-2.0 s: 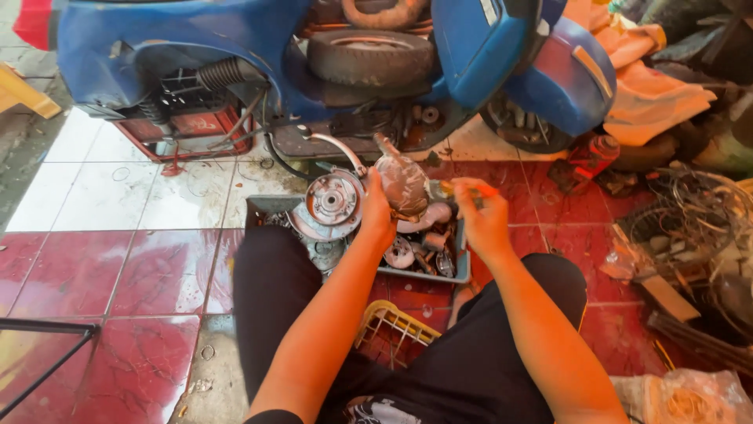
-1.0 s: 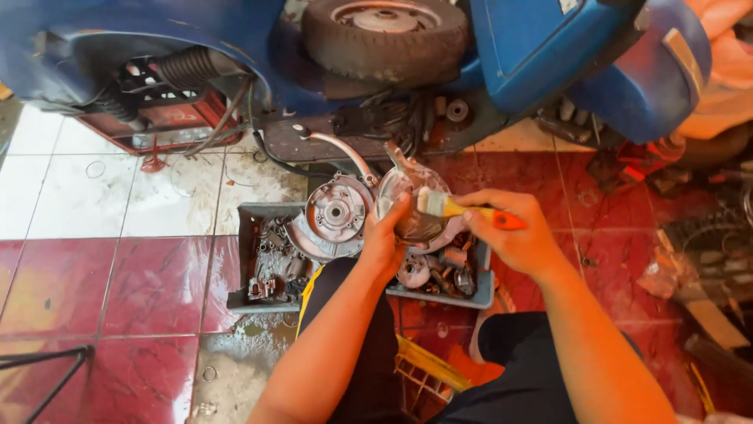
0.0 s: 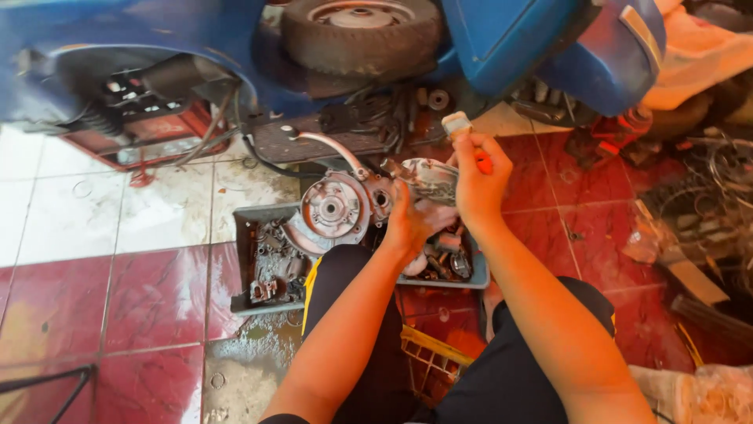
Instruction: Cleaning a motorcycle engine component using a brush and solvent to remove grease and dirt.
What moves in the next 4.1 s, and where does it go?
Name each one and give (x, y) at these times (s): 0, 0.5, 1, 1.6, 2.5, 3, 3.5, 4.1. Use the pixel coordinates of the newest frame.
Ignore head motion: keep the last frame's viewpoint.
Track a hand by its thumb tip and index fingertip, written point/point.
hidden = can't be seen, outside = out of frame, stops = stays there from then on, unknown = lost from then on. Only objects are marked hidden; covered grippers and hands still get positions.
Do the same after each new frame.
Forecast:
round metal clutch cover: (428, 183) (415, 191) (455, 213) (451, 209) (449, 204) (452, 207) (443, 202) (454, 210)
paintbrush with orange and yellow handle: (468, 141) (485, 208) (474, 209) (468, 216) (465, 210) (475, 211) (474, 216) (491, 210)
left hand: (395, 185)/(424, 182) (384, 178)/(413, 169) (427, 201)/(407, 196) (416, 196)/(399, 202) (420, 187)/(396, 202) (419, 200)/(404, 200) (419, 209)/(398, 195) (432, 213)/(407, 201)
right hand: (458, 140)/(454, 146) (486, 199)/(478, 193) (467, 207)/(462, 209) (456, 215)/(451, 222) (458, 207)/(453, 225) (467, 205)/(463, 218) (468, 211)/(467, 216) (488, 203)/(481, 219)

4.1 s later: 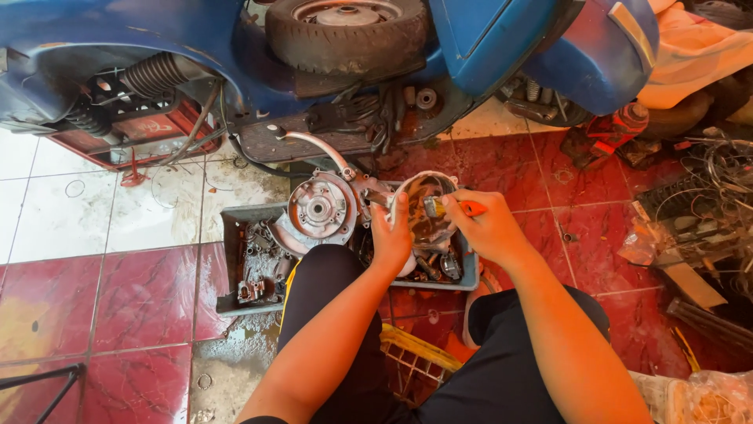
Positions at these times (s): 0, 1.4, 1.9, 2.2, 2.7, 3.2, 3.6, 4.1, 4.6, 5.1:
round metal clutch cover: (425, 208) (423, 199) (410, 195) (392, 184) (391, 188) (409, 197) (425, 210) (430, 204) (418, 203) (413, 198)
paintbrush with orange and yellow handle: (453, 207) (442, 197) (470, 195) (453, 210) (454, 196) (449, 199) (446, 202) (432, 208) (419, 208) (418, 211)
left hand: (400, 211)/(379, 200) (406, 212)/(384, 196) (391, 195)/(366, 189) (362, 179)/(344, 202) (361, 182)/(346, 205) (395, 193)/(372, 182) (401, 207)/(383, 198) (398, 186)/(378, 204) (381, 191)/(365, 198) (380, 180)/(362, 200)
right hand: (449, 200)/(443, 217) (446, 197)/(445, 211) (470, 183)/(468, 203) (446, 204)/(443, 216) (445, 190)/(440, 197) (439, 196)/(435, 201) (441, 194)/(442, 199) (422, 206)/(413, 211) (410, 204)/(405, 217) (410, 208)/(406, 221)

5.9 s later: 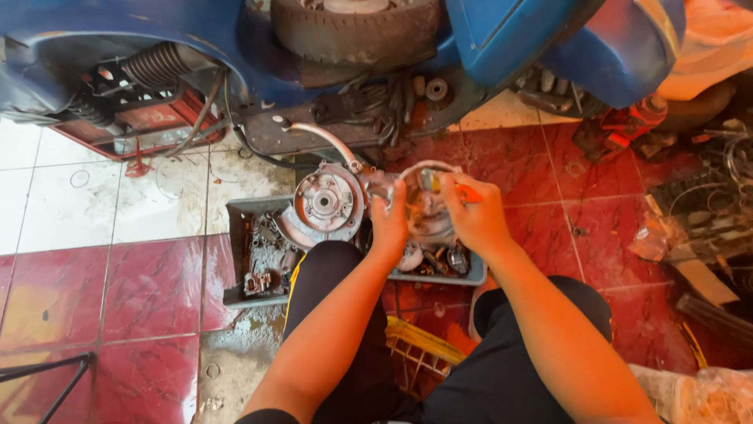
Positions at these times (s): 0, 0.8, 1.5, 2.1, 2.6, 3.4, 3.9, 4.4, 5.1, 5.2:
paintbrush with orange and yellow handle: (448, 187) (449, 200) (457, 202) (432, 221) (448, 189) (431, 213) (432, 210) (474, 183) (460, 193) (444, 211)
left hand: (400, 182)/(373, 197) (398, 181)/(378, 199) (406, 185)/(380, 202) (398, 191)/(371, 198) (404, 185)/(394, 178) (411, 187)/(399, 183) (395, 178)/(376, 183) (403, 187)/(388, 179) stops
right hand: (444, 178)/(440, 185) (439, 198)/(438, 215) (450, 193)/(444, 199) (450, 183)/(447, 184) (453, 183)/(450, 200) (422, 220)/(430, 238) (418, 206)/(426, 231) (470, 177)/(466, 181) (457, 191)/(457, 202) (440, 211)/(437, 223)

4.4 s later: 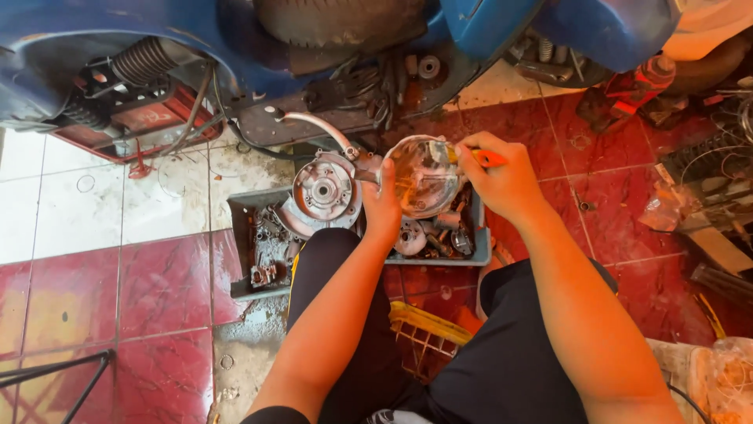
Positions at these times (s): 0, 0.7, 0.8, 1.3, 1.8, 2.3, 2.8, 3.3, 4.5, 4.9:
round metal clutch cover: (421, 177) (419, 175) (420, 176) (414, 171) (417, 174) (426, 179) (423, 180) (425, 182) (406, 174) (418, 178)
paintbrush with orange and yellow handle: (464, 155) (451, 168) (435, 187) (439, 182) (436, 182) (428, 178) (437, 193) (447, 173) (433, 188) (448, 173)
left hand: (393, 166)/(380, 160) (398, 168)/(381, 157) (398, 167)/(381, 159) (380, 165)/(369, 167) (382, 179)/(379, 182) (384, 176)/(382, 180) (372, 171)/(370, 180) (396, 171)/(381, 167) (364, 169)/(359, 179) (380, 172)/(371, 176)
right hand: (459, 150)/(455, 154) (448, 167)/(449, 177) (431, 187)/(429, 200) (431, 173)/(428, 187) (431, 180)/(426, 187) (422, 175)/(418, 173) (428, 194)/(420, 199) (437, 172)/(439, 168) (427, 187)/(424, 187) (438, 169)/(440, 169)

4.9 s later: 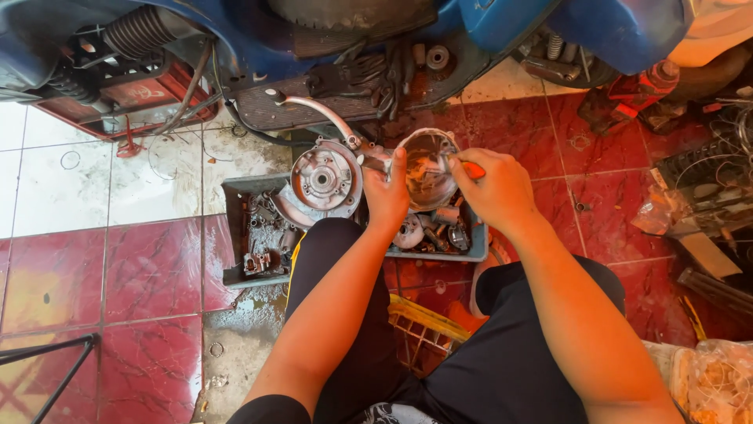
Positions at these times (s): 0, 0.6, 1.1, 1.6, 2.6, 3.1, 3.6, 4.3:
round metal clutch cover: (426, 170) (433, 170) (439, 175) (439, 179) (432, 171) (432, 173) (426, 168) (426, 167)
paintbrush with orange and yellow handle: (461, 166) (446, 168) (454, 168) (455, 178) (451, 186) (455, 165) stops
left hand: (389, 161)/(377, 165) (396, 165)/(387, 160) (409, 153)/(393, 149) (404, 167)/(392, 163) (410, 168)/(398, 169) (400, 172)/(393, 169) stops
right hand: (451, 162)/(453, 161) (439, 168)/(428, 165) (442, 163)/(440, 162) (442, 176)/(434, 180) (444, 188)/(447, 193) (445, 163)/(440, 160) (452, 164)/(443, 155) (451, 163)/(444, 164)

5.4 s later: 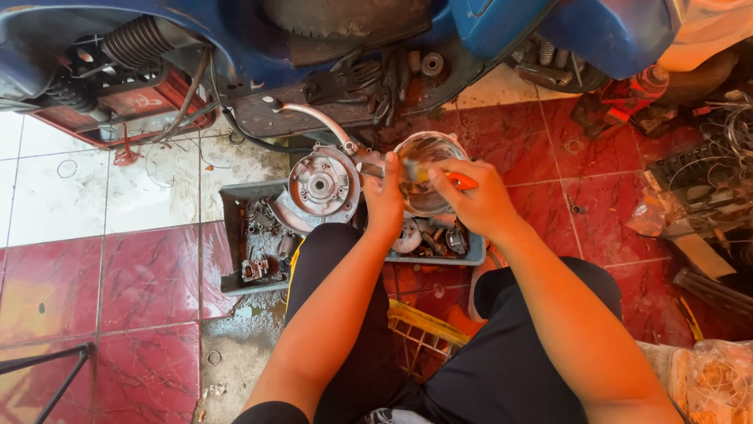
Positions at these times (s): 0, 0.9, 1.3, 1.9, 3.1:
paintbrush with orange and yellow handle: (439, 177) (434, 182) (433, 182) (439, 188) (422, 189)
left hand: (391, 172)/(380, 168) (367, 160)/(361, 169) (377, 161)/(367, 172) (375, 164)/(369, 174) (367, 161)/(364, 175)
right hand: (431, 173)/(424, 173) (430, 174)/(430, 181) (423, 175)/(424, 180) (439, 175)/(441, 192) (415, 192)/(413, 185)

